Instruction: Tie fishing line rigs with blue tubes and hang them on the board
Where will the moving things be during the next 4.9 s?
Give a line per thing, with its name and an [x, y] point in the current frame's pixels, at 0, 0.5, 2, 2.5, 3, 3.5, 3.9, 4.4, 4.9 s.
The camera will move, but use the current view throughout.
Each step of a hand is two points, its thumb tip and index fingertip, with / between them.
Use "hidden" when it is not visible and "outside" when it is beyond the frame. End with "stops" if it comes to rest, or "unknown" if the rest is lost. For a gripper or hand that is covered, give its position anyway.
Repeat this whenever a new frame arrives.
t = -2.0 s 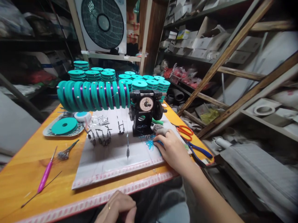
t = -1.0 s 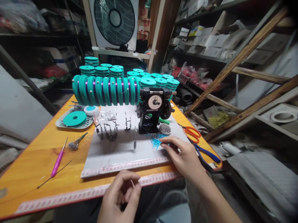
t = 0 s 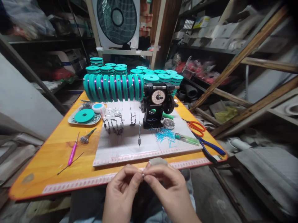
green lighter: [187, 139] [189, 138] [185, 189] [194, 136] [187, 135] stops
small blue tube: [143, 175] [164, 184] [181, 179] [171, 191] [136, 191] [142, 190] [146, 190] [152, 190] [149, 191]
fishing line rig with sinker: [139, 141] [139, 139] [132, 135] [138, 137] [131, 143] [132, 142] [133, 141] stops
left hand: [143, 172]/[142, 177] [155, 184]/[161, 187] [170, 180]/[177, 178] [163, 190]/[168, 190] [130, 192]/[133, 194] [135, 190]/[144, 193] [140, 190]/[141, 194] [144, 191]/[149, 195] [142, 192]/[147, 197]
right hand: [145, 175]/[143, 175] [186, 140]/[183, 132] [183, 174]/[180, 191] [199, 144]/[195, 135] [136, 196]/[134, 181] [142, 193]/[141, 192] [145, 192]/[144, 191] [155, 185]/[151, 190] [151, 184]/[143, 189]

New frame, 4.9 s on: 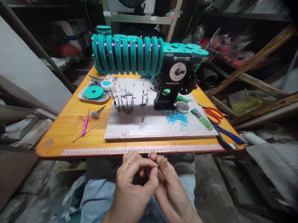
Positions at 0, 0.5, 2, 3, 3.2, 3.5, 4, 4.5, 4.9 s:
fishing line rig with sinker: [143, 118] [143, 119] [148, 118] [151, 119] [149, 119] [151, 119] stops
left hand: [151, 165]/[157, 170] [152, 165]/[157, 169] [156, 168]/[163, 169] [153, 169]/[158, 174] [155, 168]/[160, 172] [157, 169]/[160, 174] [150, 165]/[155, 172] [152, 165]/[155, 171] [152, 167]/[156, 172]
right hand: [163, 159]/[153, 162] [161, 161]/[157, 164] [165, 161]/[162, 165] [164, 170]/[163, 168] [165, 170]/[164, 169] [164, 171]/[162, 172] [160, 175]/[161, 156] [161, 168]/[159, 169] [162, 172]/[161, 170]

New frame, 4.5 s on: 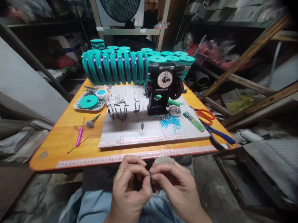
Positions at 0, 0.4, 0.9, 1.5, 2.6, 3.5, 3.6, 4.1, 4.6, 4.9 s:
small blue tube: [151, 175] [152, 176] [151, 173] [153, 174] [151, 162] [149, 168] [149, 167] [149, 168] [152, 169] [152, 169]
left hand: [145, 172]/[148, 177] [145, 174]/[148, 178] [145, 173]/[148, 176] [150, 176]/[152, 168] [146, 161]/[149, 166] [144, 168]/[146, 171] [143, 168]/[145, 171] [144, 168]/[146, 171] [149, 172]/[151, 171] [150, 170]/[151, 169]
right hand: [154, 174]/[151, 175] [154, 178]/[153, 176] [154, 172]/[152, 170] [154, 173]/[154, 179] [175, 136]/[172, 136] [157, 165]/[162, 161] [157, 165]/[161, 161] [159, 166]/[163, 160] [158, 170]/[166, 155] [161, 170]/[161, 155]

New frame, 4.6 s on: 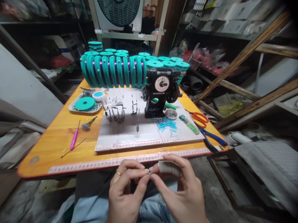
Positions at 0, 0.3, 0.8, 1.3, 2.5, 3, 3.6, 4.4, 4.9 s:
fishing line rig with sinker: [138, 128] [139, 128] [140, 128] [141, 128] [137, 129] [125, 120] [126, 120] [133, 121] [139, 119]
left hand: [146, 175]/[149, 174] [147, 174]/[148, 172] [148, 173]/[149, 172] [147, 174]/[150, 174] [145, 174]/[148, 175] [123, 145]/[127, 147] [123, 146]/[125, 149] [130, 149]/[132, 145] unknown
right hand: [155, 173]/[163, 158] [158, 173]/[158, 158] [158, 171]/[153, 168] [157, 170]/[153, 170] [157, 172]/[151, 173] [153, 143]/[149, 139] [149, 153]/[146, 141] [165, 157]/[156, 140] [166, 150]/[158, 138]

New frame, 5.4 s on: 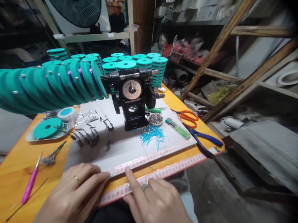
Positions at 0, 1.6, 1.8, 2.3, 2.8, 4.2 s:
fishing line rig with sinker: [109, 144] [109, 145] [104, 145] [99, 146] [98, 148] [105, 164]
right hand: [130, 191]/[128, 168] [146, 181]/[140, 162] [145, 181]/[140, 162] [144, 187]/[139, 164] [144, 187]/[138, 164] outside

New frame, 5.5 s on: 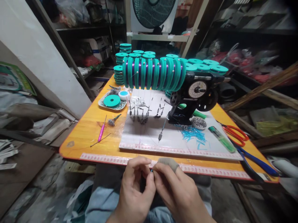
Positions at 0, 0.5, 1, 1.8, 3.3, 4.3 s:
small blue tube: [152, 170] hidden hidden [160, 177] hidden [163, 174]
fishing line rig with sinker: [160, 136] [161, 137] [162, 139] [166, 138] [172, 138] [169, 138]
left hand: [148, 173]/[149, 163] [149, 171]/[146, 163] [161, 174]/[158, 181] [161, 177]/[158, 187] [180, 180]/[176, 190] [165, 176]/[161, 184]
right hand: [159, 176]/[152, 171] [161, 174]/[150, 169] [171, 175]/[158, 172] [198, 176]/[202, 165] [180, 133]/[172, 134] unknown

